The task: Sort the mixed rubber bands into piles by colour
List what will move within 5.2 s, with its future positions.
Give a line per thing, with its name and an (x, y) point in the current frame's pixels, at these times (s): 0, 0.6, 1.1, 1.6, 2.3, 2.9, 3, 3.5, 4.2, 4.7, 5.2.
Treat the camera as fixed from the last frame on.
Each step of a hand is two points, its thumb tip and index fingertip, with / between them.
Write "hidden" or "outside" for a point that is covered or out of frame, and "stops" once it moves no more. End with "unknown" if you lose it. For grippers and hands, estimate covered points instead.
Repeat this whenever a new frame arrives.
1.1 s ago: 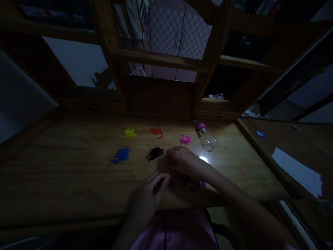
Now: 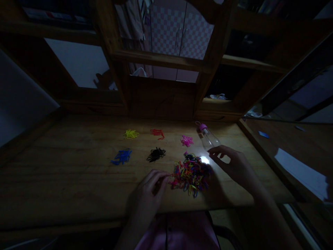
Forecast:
red rubber band: hidden hidden hidden hidden hidden hidden (174, 176) (175, 177) (182, 173) (194, 145) (161, 132)
left hand: (166, 178)/(170, 177) (165, 178)/(169, 176) (165, 178)/(170, 178) (166, 178)/(171, 176) (168, 181)/(172, 175) (168, 182)/(172, 175) (168, 182)/(172, 175) (172, 183)/(172, 175) (166, 180)/(165, 175) stops
right hand: (212, 157)/(208, 154) (180, 182)/(174, 175) (181, 178)/(175, 176) (185, 176)/(180, 171) (177, 178)/(176, 174) (180, 177)/(179, 179) (180, 177)/(179, 178) (179, 178)/(179, 179) (183, 174)/(185, 178) (195, 148)/(197, 149) (163, 135)/(165, 134)

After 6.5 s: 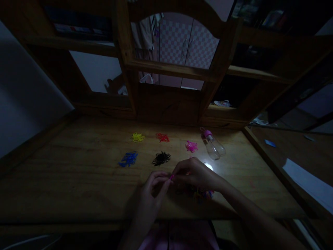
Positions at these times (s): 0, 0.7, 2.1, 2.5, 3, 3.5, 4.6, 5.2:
pink rubber band: (172, 178) (194, 146) hidden hidden hidden hidden hidden hidden
left hand: (169, 180)/(168, 178) (169, 183)/(171, 183) (169, 183)/(171, 182) (169, 181)/(171, 182) (169, 183)/(171, 182) (170, 184)/(171, 183) stops
right hand: (175, 179)/(171, 179) (195, 146)/(193, 139) (206, 172)/(203, 165) (197, 171)/(192, 166) (218, 176)/(214, 164) (218, 183)/(214, 179) (210, 180)/(207, 178) (217, 172)/(216, 173)

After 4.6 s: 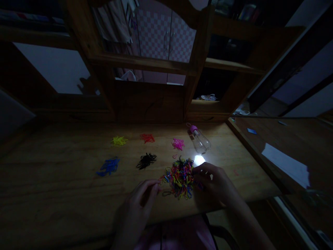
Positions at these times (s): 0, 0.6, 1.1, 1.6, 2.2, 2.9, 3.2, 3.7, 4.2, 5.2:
right hand: (197, 175)/(194, 174) (202, 167)/(202, 168) (203, 182)/(203, 183) (204, 177)/(202, 175) (204, 176)/(197, 173) (205, 170)/(205, 171) (204, 172)/(204, 173) (198, 176)/(198, 176) (205, 171)/(206, 177) (200, 169)/(199, 170)

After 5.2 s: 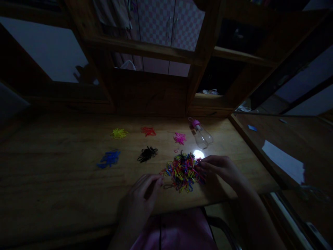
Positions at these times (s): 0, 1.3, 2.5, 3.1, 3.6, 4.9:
right hand: (203, 164)/(201, 164) (188, 155)/(186, 154) (116, 135)/(118, 141) (211, 165)/(202, 159) (205, 171)/(199, 169) (175, 169)/(172, 170)

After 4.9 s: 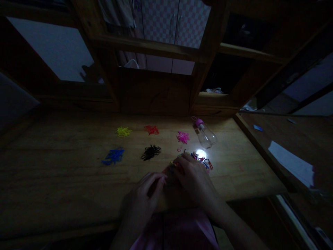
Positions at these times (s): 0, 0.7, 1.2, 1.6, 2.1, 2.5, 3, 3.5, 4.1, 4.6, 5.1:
blue rubber band: hidden hidden hidden hidden (178, 172) (185, 169) (114, 155) hidden hidden hidden hidden
left hand: (163, 180)/(166, 180) (162, 180)/(166, 181) (162, 180)/(167, 180) (163, 180)/(167, 180) (163, 180)/(166, 183) (162, 179)/(166, 181) (161, 181)/(167, 177) (159, 181)/(164, 179) (162, 181)/(166, 182) (163, 175)/(168, 166) (171, 167)/(176, 167)
right hand: (178, 168)/(175, 168) (180, 165)/(176, 167) (174, 171)/(171, 169) (174, 172)/(171, 169) (183, 173)/(176, 170) (187, 171)/(186, 167) (117, 154)/(116, 149) unknown

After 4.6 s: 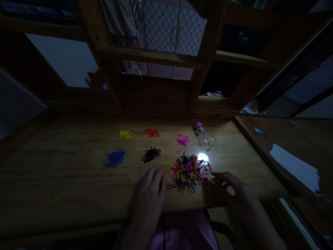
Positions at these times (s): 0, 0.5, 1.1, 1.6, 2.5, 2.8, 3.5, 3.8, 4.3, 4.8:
yellow rubber band: (170, 169) (171, 167) (171, 167) (126, 134) hidden hidden hidden hidden hidden hidden
yellow rubber band: hidden hidden hidden hidden hidden hidden hidden hidden (184, 172) (179, 164)
left hand: (163, 176)/(168, 168) (171, 169)/(176, 169) (166, 172)/(169, 175) (125, 133)/(125, 134) (171, 184)/(175, 177) (176, 180)/(183, 176) (180, 182)/(192, 179) (180, 180)/(189, 178) (181, 171)/(186, 174) (181, 167)/(179, 160)
right hand: (217, 183)/(211, 177) (225, 184)/(220, 178) (227, 185)/(221, 180) (225, 183)/(219, 177) (204, 183)/(200, 176) (206, 181)/(200, 175) (210, 181)/(205, 178) (211, 183)/(206, 181) (212, 184)/(206, 181) (199, 177)/(196, 167)

